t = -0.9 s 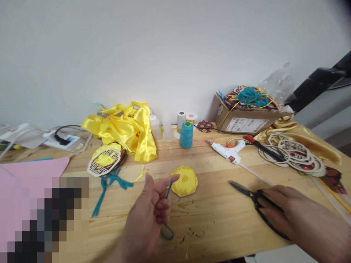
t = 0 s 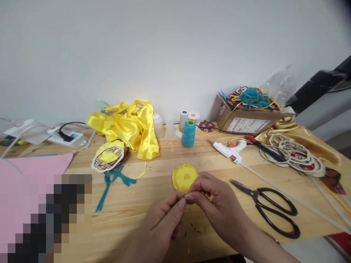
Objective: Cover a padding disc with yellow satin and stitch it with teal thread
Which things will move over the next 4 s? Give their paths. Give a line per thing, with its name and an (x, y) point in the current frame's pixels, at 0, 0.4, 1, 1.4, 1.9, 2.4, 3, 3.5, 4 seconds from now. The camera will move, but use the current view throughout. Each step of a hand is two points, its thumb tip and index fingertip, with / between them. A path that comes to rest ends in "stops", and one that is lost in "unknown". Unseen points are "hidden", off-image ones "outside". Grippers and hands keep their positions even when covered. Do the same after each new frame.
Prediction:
short teal cord: (184, 199) (167, 207) (159, 209) (166, 201) (193, 172) (195, 166) (202, 163) (205, 160) (208, 135)
left hand: (188, 199)/(195, 204) (171, 189)/(175, 198) (162, 188)/(164, 195) (172, 172)/(180, 177) (196, 173)/(197, 193) (197, 166)/(201, 177) (202, 165)/(204, 183) (206, 162)/(207, 179) (202, 144)/(209, 146)
right hand: (188, 193)/(191, 201) (194, 175)/(193, 181) (182, 183)/(180, 186) (188, 181)/(188, 191) (199, 168)/(201, 177) (209, 154)/(202, 156) (202, 162)/(204, 166) (205, 162)/(206, 160) (222, 113)/(221, 124)

